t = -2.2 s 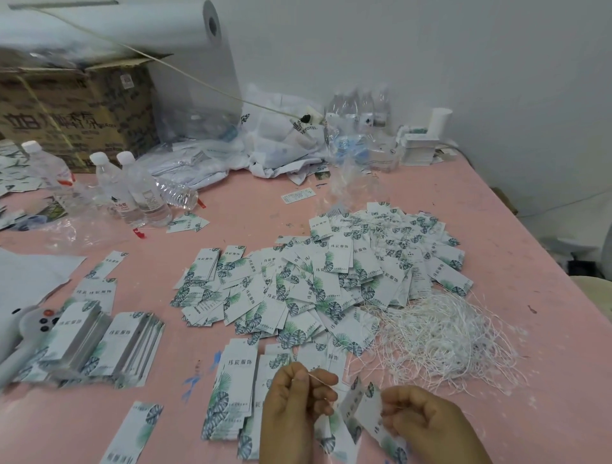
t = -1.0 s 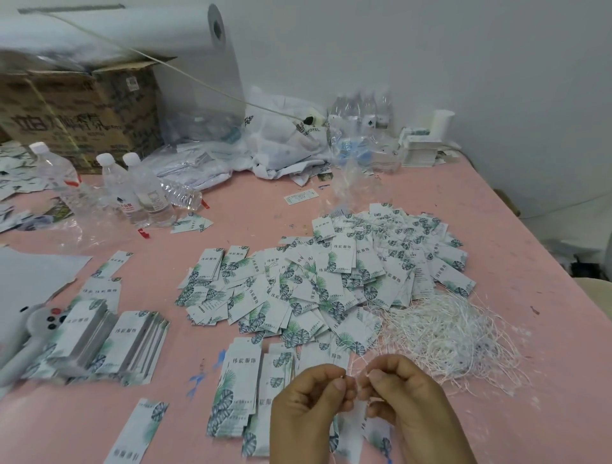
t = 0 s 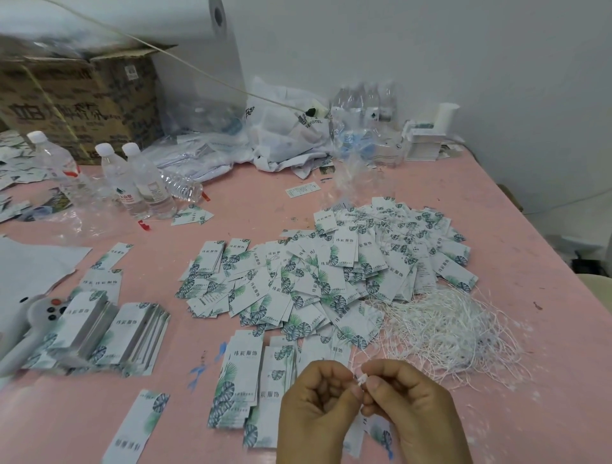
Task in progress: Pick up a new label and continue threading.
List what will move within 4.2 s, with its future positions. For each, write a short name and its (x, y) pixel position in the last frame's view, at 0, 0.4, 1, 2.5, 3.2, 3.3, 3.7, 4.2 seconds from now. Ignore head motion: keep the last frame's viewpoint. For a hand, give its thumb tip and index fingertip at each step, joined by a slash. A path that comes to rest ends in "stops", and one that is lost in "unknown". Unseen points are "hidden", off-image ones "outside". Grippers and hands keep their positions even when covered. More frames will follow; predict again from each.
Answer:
white leaf-print hang tag: (379, 432) (379, 434) (379, 429) (368, 400) (368, 248) (367, 245) hidden hidden
left hand: (364, 398)/(354, 383) (364, 400)/(356, 386) (372, 401)/(370, 389) (347, 409)/(358, 430) (342, 409)/(359, 409) (340, 408)/(354, 407) (317, 406)/(333, 394) (330, 410)/(336, 386)
right hand: (365, 386)/(359, 371) (363, 391)/(356, 378) (366, 393)/(369, 379) (357, 407)/(339, 387) (369, 258)/(370, 250) (371, 270)/(373, 255) (344, 409)/(345, 377) (349, 419)/(361, 371)

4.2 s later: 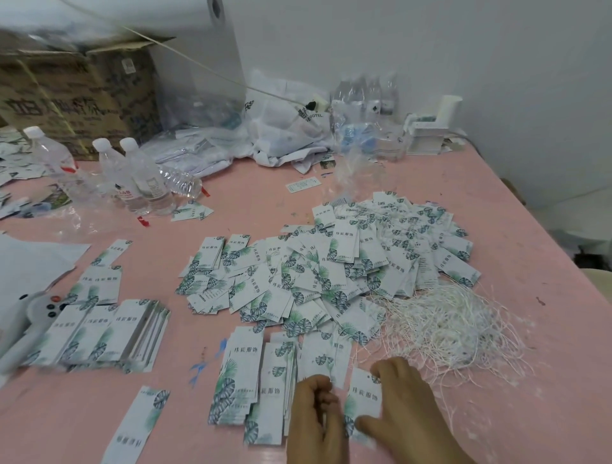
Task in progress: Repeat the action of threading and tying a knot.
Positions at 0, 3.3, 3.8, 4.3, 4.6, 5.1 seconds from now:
white leaf-print hang tag: (363, 405) hidden (340, 407) (340, 432) (353, 445) (354, 458)
white tag string: hidden hidden (381, 374) (394, 373) (372, 366) (363, 414)
right hand: (350, 415)/(362, 367) (371, 404)/(362, 393) (388, 373)/(388, 380) (395, 346)/(388, 361) (379, 359)/(373, 367) (366, 417)/(364, 415)

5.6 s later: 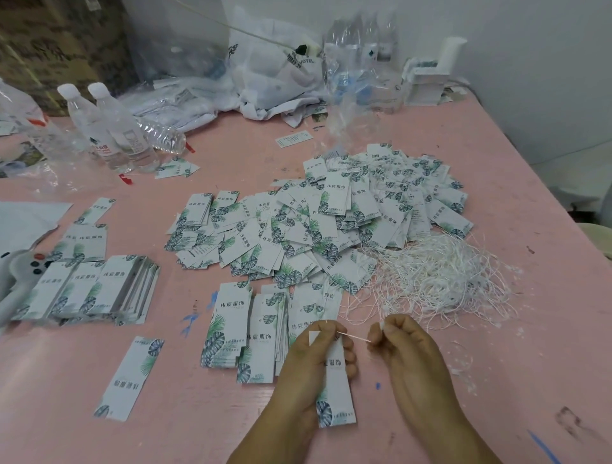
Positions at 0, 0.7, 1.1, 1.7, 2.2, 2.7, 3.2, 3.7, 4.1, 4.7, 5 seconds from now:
white leaf-print hang tag: (333, 380) (336, 378) (333, 379) (332, 376) (343, 365) (348, 367) (349, 367) (356, 374) (352, 364) (352, 363) (358, 367)
white tag string: (356, 338) (358, 363) (348, 361) (367, 346) (347, 324) (350, 324) (351, 325) (368, 336) (381, 346) (373, 341) (375, 328)
left hand: (339, 325)/(345, 334) (339, 321)/(346, 329) (342, 328)/(350, 330) (333, 336)/(343, 328) (337, 335)/(341, 317) (341, 329)/(345, 320) (341, 330)/(349, 325) (351, 338)/(344, 329) (336, 326)/(332, 332) (325, 325)/(325, 333) (328, 326)/(328, 332)
right hand: (379, 327)/(381, 335) (358, 327)/(357, 311) (339, 336)/(331, 322) (368, 321)/(365, 330) (346, 328)/(344, 332) (348, 328)/(345, 333) (351, 325)/(348, 331) (344, 331)/(344, 334) (374, 323)/(363, 320) (408, 301)/(400, 304) (397, 295)/(390, 299)

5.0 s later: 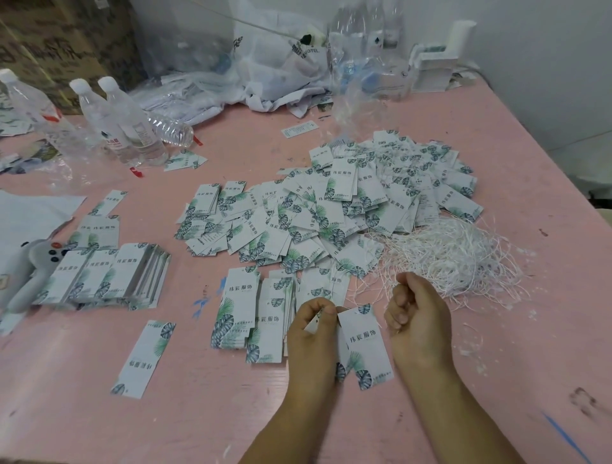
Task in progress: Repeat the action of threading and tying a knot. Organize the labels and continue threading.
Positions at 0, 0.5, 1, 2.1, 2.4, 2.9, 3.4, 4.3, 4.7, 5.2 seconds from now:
white leaf-print hang tag: (365, 346) (366, 350) (378, 348) (363, 311) (361, 314) (362, 316) (364, 320) (371, 315) (370, 316) (361, 309)
white tag string: (382, 308) (371, 293) (350, 278) hidden hidden hidden hidden (320, 258) (321, 262) (335, 259)
small leaf-print tag: hidden hidden hidden (333, 272) (336, 263) (345, 259) (349, 280) (347, 280) (342, 279) (342, 272)
left hand: (335, 307)/(336, 313) (332, 302)/(334, 307) (345, 275)/(345, 274) (336, 270)/(333, 253) (347, 261)/(348, 256) (347, 251)/(359, 251) (349, 254)/(352, 255) (303, 245)/(313, 253) (305, 247)/(314, 252) (322, 248)/(324, 243)
right hand: (404, 275)/(397, 279) (390, 283)/(381, 290) (352, 277)/(352, 269) (355, 250)/(352, 251) (347, 259)/(346, 259) (353, 256)/(355, 259) (347, 257)/(349, 253) (380, 275)/(377, 254) (381, 296)/(378, 287) (376, 276)/(376, 280)

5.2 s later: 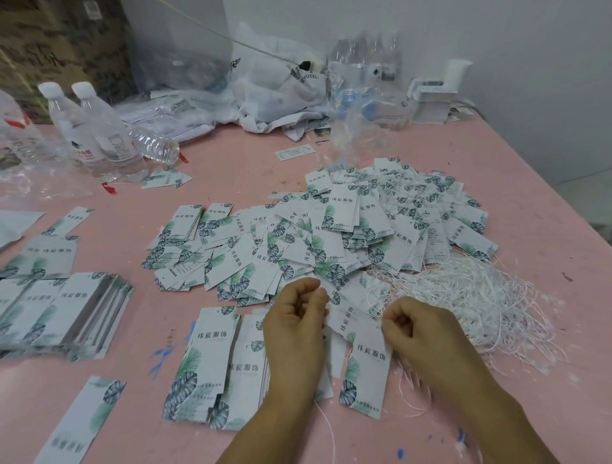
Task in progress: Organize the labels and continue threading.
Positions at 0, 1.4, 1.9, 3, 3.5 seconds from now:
white leaf-print hang tag: (366, 370) (369, 375) (372, 378) (370, 335) (368, 324)
white tag string: (335, 303) (366, 310) (369, 311) (318, 283) hidden
left hand: (319, 289)/(322, 282) (358, 315)/(367, 305) (367, 318)/(369, 307) (306, 273)/(310, 271) (370, 318)/(371, 304)
right hand: (383, 325)/(385, 332) (368, 310)/(366, 303) (369, 311)/(369, 304) (369, 324)/(362, 317) (371, 319)/(356, 307)

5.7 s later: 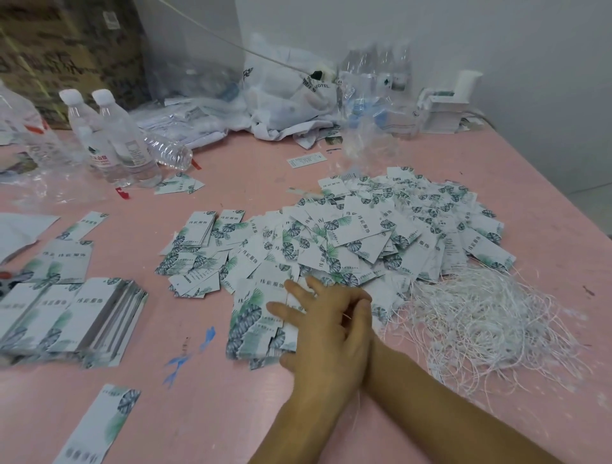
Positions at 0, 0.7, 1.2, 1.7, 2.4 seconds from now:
white leaf-print hang tag: (356, 228) (356, 228) (372, 240) hidden hidden
large heap of leaf-print tags: hidden hidden (359, 224) (355, 211) (361, 215)

